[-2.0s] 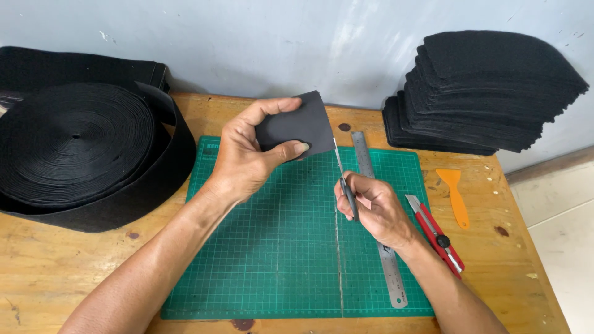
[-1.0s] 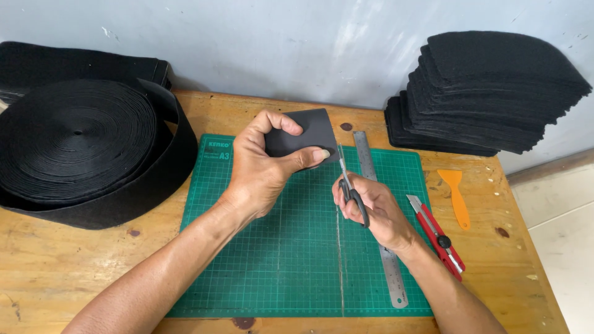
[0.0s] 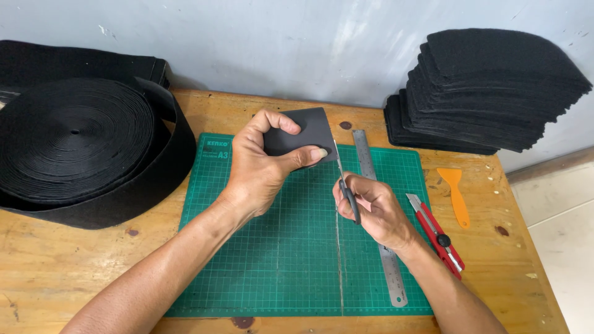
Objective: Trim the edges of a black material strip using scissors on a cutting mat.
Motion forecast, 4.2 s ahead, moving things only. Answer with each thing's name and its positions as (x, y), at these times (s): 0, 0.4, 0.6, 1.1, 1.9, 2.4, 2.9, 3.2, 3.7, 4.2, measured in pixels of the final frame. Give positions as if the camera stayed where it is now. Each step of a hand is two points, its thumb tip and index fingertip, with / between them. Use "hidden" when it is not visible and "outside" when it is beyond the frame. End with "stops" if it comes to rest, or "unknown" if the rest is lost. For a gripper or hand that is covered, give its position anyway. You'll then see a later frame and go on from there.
black-handled scissors: (344, 183) (345, 184) (344, 183) (343, 185) (344, 184) (345, 186) (345, 186) (343, 184) (344, 185) (374, 165)
left hand: (316, 149)/(294, 130) (317, 149)/(294, 130) (316, 148)/(293, 129) (313, 145)/(291, 126) (313, 143)/(290, 125) (315, 152)/(295, 130) (317, 150)/(296, 129) (314, 149)/(293, 129) (316, 149)/(294, 130) (327, 160)/(310, 140)
right hand: (335, 204)/(340, 214) (337, 204)/(340, 213) (334, 205)/(344, 215) (334, 207)/(341, 215) (335, 205)/(342, 214) (340, 207)/(341, 214) (337, 204)/(341, 213) (334, 206)/(340, 214) (336, 203)/(339, 212) (351, 182)/(347, 174)

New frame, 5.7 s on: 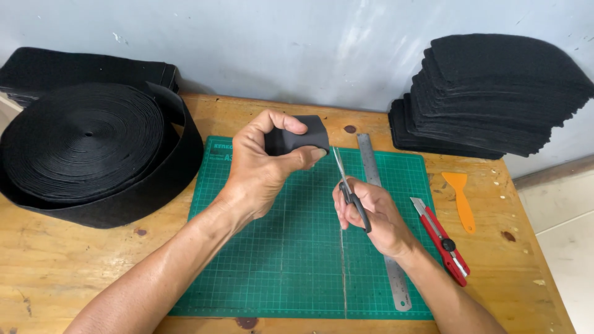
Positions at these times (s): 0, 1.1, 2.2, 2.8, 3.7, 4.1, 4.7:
black material strip: (297, 138) (294, 141) (296, 142) (296, 146) (300, 148) stops
left hand: (318, 148)/(302, 130) (320, 146)/(303, 130) (320, 147)/(305, 132) (322, 151)/(305, 137) (321, 154)/(306, 139) stops
right hand: (343, 208)/(340, 213) (329, 208)/(336, 224) (327, 208)/(331, 223) (328, 207)/(333, 221) (328, 206)/(330, 221) (335, 204)/(332, 217) (330, 206)/(328, 222)

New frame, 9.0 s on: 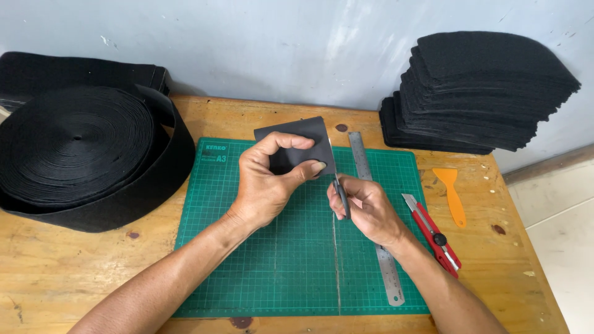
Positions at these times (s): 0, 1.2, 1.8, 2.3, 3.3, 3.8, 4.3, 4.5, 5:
black material strip: (298, 153) (284, 128) (288, 132) (292, 136) (300, 148) (299, 146) (300, 146) (300, 149) (278, 130)
black-handled scissors: (338, 183) (337, 183) (337, 185) (339, 182) (342, 181) (342, 181) (345, 183) (358, 172) (353, 170)
left hand: (318, 164)/(308, 143) (295, 134)/(279, 107) (300, 139)/(286, 114) (304, 145)/(291, 118) (314, 156)/(304, 131) (314, 156)/(304, 130) (313, 154)/(303, 127) (316, 158)/(306, 134) (299, 139)/(285, 115)
right hand: (327, 197)/(335, 214) (327, 202)/(332, 211) (328, 202)/(332, 211) (327, 199)/(335, 212) (330, 196)/(339, 210) (329, 199)/(339, 212) (336, 199)/(336, 209) (350, 186)/(338, 185) (346, 183)/(343, 186)

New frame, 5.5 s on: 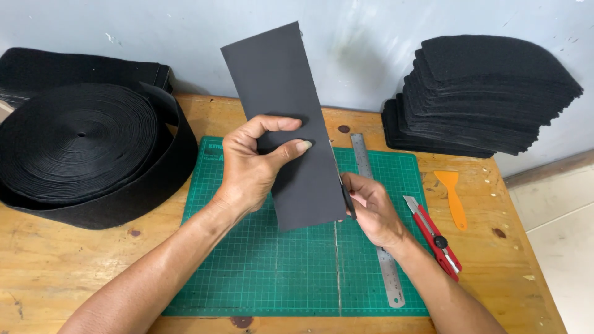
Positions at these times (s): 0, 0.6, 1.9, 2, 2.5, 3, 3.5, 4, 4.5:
black material strip: (288, 134) (295, 140) (300, 145) (302, 150) (299, 147) (291, 159) (302, 169) (306, 175) (309, 178)
black-handled scissors: (343, 184) (344, 183) (345, 183) (347, 183) (347, 183) (350, 172) (342, 182) stops
left hand: (305, 143)/(293, 119) (312, 150)/(303, 127) (315, 156)/(308, 132) (319, 160)/(311, 136) (317, 155)/(307, 132) (300, 137)/(287, 114) (311, 151)/(302, 128) (315, 156)/(307, 132) (320, 160)/(312, 136)
right hand: (336, 200)/(341, 205) (333, 197)/(345, 206) (331, 198)/(340, 210) (332, 196)/(343, 208) (329, 201)/(338, 191) (341, 184)/(342, 188) (330, 194)/(335, 206) stops

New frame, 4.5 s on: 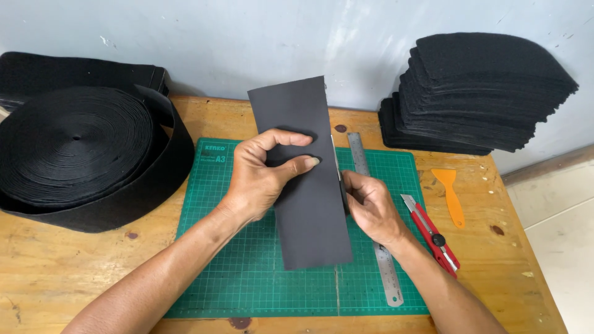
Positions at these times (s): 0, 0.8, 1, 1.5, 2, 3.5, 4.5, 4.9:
black material strip: (305, 178) (308, 185) (308, 184) (299, 182) (294, 175) (308, 191) (307, 200) (303, 199)
black-handled scissors: (342, 182) (343, 182) (343, 181) (338, 191) (339, 183) (340, 183) (335, 192) (342, 183)
left hand: (315, 160)/(307, 137) (319, 165)/(312, 141) (319, 165)/(312, 140) (307, 151)/(295, 126) (303, 145)/(292, 123) (316, 160)/(307, 137) (305, 149)/(295, 129) (306, 151)/(296, 134)
right hand: (328, 192)/(335, 203) (330, 190)/(336, 201) (330, 189)/(337, 203) (317, 211)/(329, 198) (329, 197)/(332, 199) (327, 190)/(336, 204) (318, 214)/(328, 195) (334, 194)/(335, 200)

